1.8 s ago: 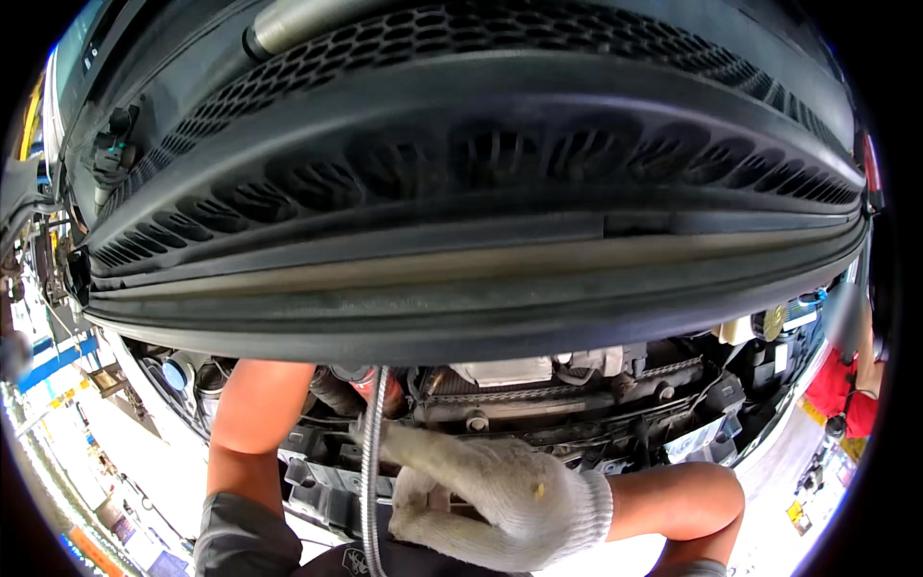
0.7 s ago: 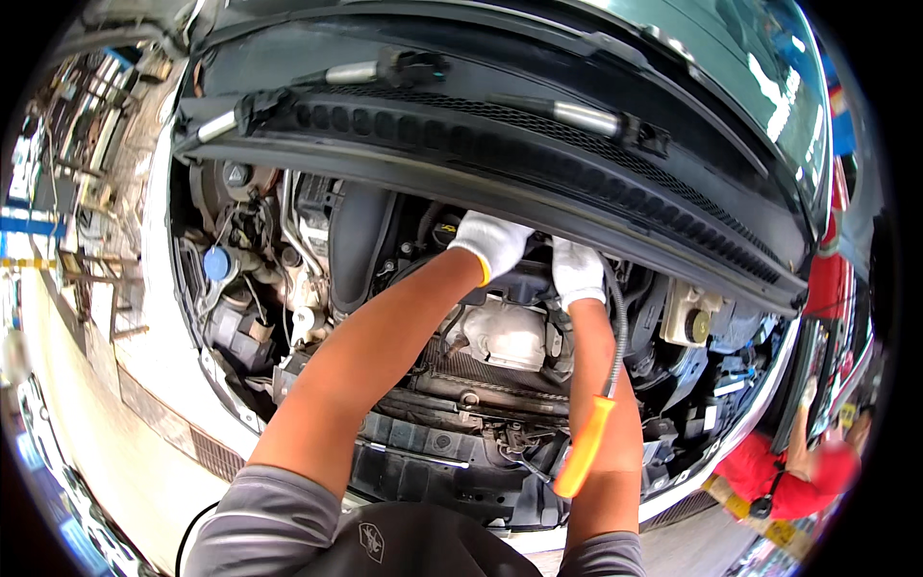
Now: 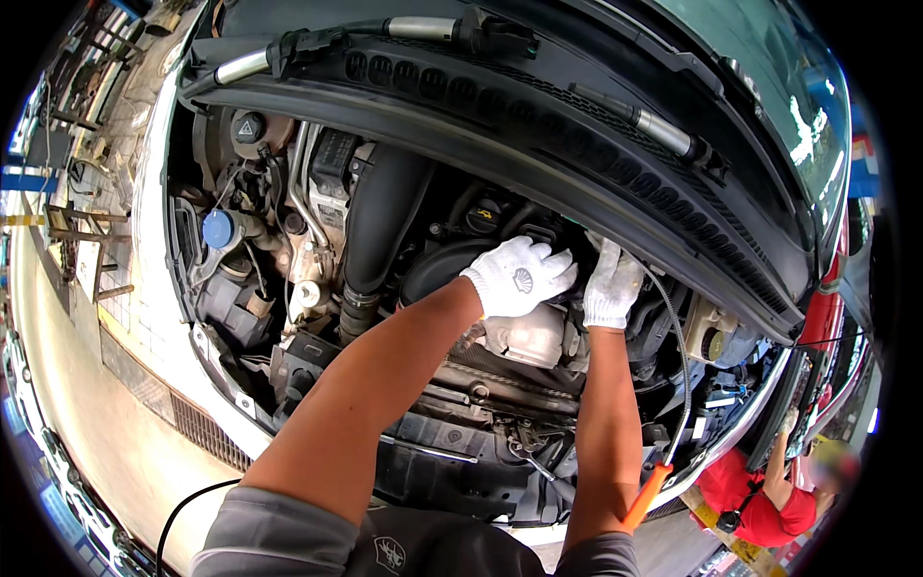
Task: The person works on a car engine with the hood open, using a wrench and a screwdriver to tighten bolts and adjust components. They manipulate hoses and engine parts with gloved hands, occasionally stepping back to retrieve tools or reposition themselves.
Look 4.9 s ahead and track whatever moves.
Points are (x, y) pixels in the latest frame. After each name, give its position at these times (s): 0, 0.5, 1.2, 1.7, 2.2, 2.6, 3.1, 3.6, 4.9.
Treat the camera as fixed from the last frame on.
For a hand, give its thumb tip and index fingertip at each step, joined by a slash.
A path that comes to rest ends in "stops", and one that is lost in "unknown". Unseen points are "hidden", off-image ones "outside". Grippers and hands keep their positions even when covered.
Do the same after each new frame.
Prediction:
flexible pickup tool with orange handle: (676, 325) (668, 323) (667, 332) (656, 343) (674, 348) (642, 364) (622, 359) (601, 363) (613, 355)
left hand: (548, 286)/(569, 270) (546, 288)/(561, 274) (542, 287)/(565, 270) (542, 285)/(562, 269) (543, 282)/(567, 266) (573, 223)/(563, 210) (547, 200)/(546, 176) unknown
right hand: (615, 232)/(604, 233) (589, 227)/(591, 221) (582, 235)/(587, 227) (589, 232)/(592, 232) (628, 268)/(626, 255) (620, 299)/(615, 286) (605, 285)/(601, 272) (600, 279)/(593, 268) (608, 281)/(600, 270)

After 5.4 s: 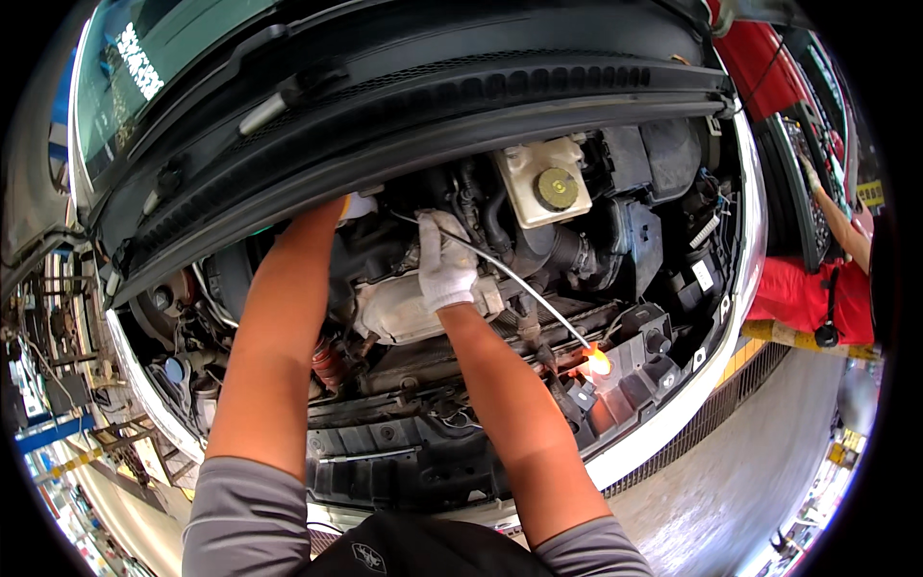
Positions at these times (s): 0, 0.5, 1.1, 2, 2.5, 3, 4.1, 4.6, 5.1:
flexible pickup tool with orange handle: (508, 273) (515, 266) (404, 318) (387, 321) (387, 306) (353, 342) (428, 266) (430, 277) (431, 284)
right hand: (429, 222)/(426, 215) (410, 216)/(415, 212) (343, 272)/(344, 253) (332, 268)/(323, 252) (332, 247)/(327, 231) (298, 274)/(298, 256) (392, 231)/(392, 211) (392, 236)/(389, 214) (394, 241)/(395, 215)

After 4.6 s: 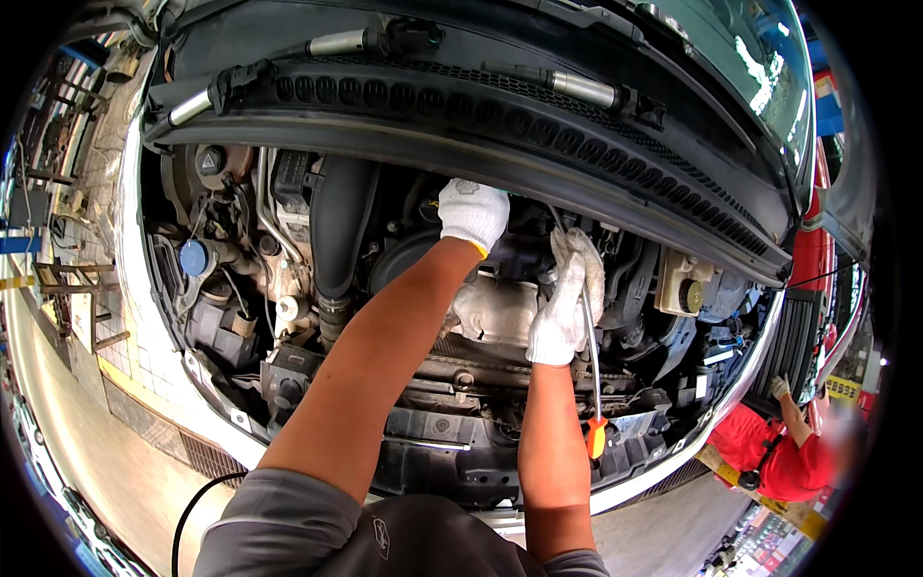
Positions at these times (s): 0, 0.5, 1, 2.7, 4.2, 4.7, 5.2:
flexible pickup tool with orange handle: (588, 310) (595, 319) (569, 304) outside (562, 438) (549, 447) (549, 447)
spark plug socket: hidden hidden hidden (279, 362) (314, 564) (350, 568) (386, 542)
left hand: (493, 187)/(490, 188) (493, 185)/(489, 187) (493, 185)/(489, 184) (283, 337)/(305, 348) (293, 548)/(318, 543) (323, 560)/(350, 556) (359, 546)/(372, 521)
right hand: (576, 259)/(574, 237) (585, 268)/(587, 244) (545, 237)/(546, 219) outside (565, 440)/(570, 427) outside/(379, 553) (385, 548)/(403, 514)

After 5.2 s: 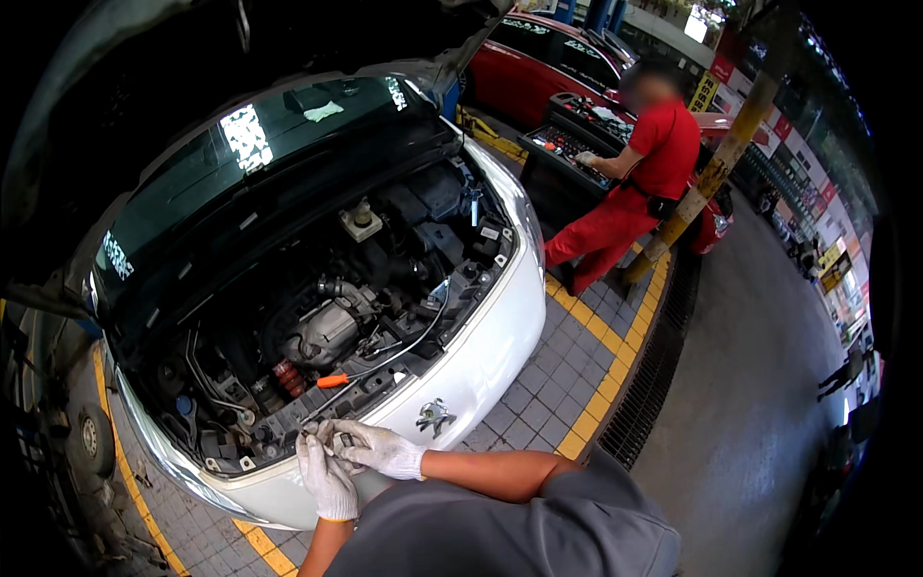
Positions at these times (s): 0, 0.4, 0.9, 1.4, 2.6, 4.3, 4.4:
spark plug socket: (340, 444) (341, 422) (335, 414) (332, 411) (334, 305) hidden hidden
left hand: (309, 440)/(309, 424) (309, 424)/(312, 414) (303, 417)/(311, 396) (303, 412)/(309, 393) (301, 423)/(289, 412) (298, 438)/(290, 433) (299, 438)/(290, 433)
right hand: (345, 450)/(334, 420) (362, 415)/(360, 411) (355, 414)/(345, 401) (349, 402)/(332, 397) (346, 296)/(342, 295) (276, 266)/(284, 257) (278, 265)/(286, 256)

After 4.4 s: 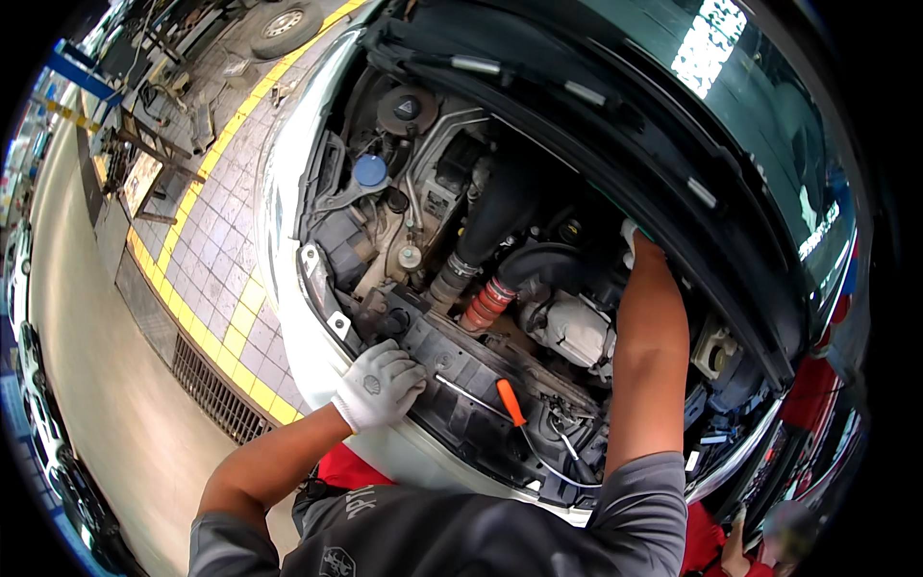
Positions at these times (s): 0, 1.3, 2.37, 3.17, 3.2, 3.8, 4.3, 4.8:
long chrome extension bar: (473, 398) (473, 398) (473, 398) (462, 385) (466, 385) (465, 390) (537, 340) (644, 281)
left hand: (418, 385)/(419, 373) (418, 382)/(419, 373) (409, 388)/(418, 374) (420, 377)/(420, 367) (419, 378)/(421, 369) (423, 382)/(425, 369) (473, 343)/(482, 319) (581, 281)/(588, 254)
right hand: (626, 210)/(638, 212) (628, 238)/(633, 232) (622, 234)/(627, 233) (466, 373)/(465, 364) (464, 371)/(463, 361) (454, 387)/(456, 370) (540, 342)/(543, 324) (634, 274)/(644, 272)

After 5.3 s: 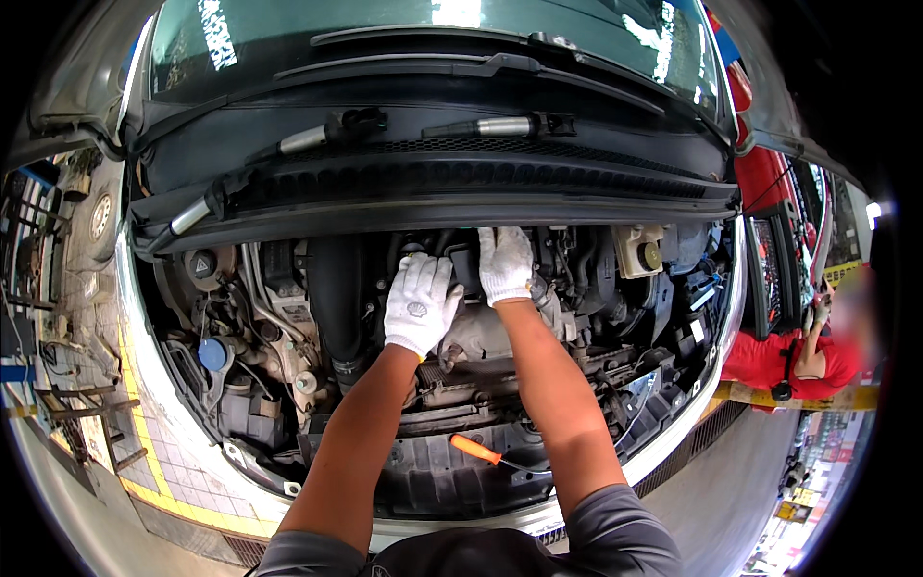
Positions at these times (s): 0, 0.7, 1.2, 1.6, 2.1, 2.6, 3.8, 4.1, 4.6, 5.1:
left hand: (458, 289)/(446, 262) (454, 288)/(442, 264) (447, 284)/(437, 260) (455, 289)/(444, 263) (482, 246)/(463, 219) (465, 201)/(447, 192) (463, 195)/(435, 194) (458, 192)/(439, 186) (461, 192)/(432, 187) (461, 192)/(428, 192)
right hand: (484, 225)/(492, 220) (473, 219)/(475, 221) (464, 213)/(469, 203) (487, 271)/(497, 253) (661, 343)/(663, 341) stops

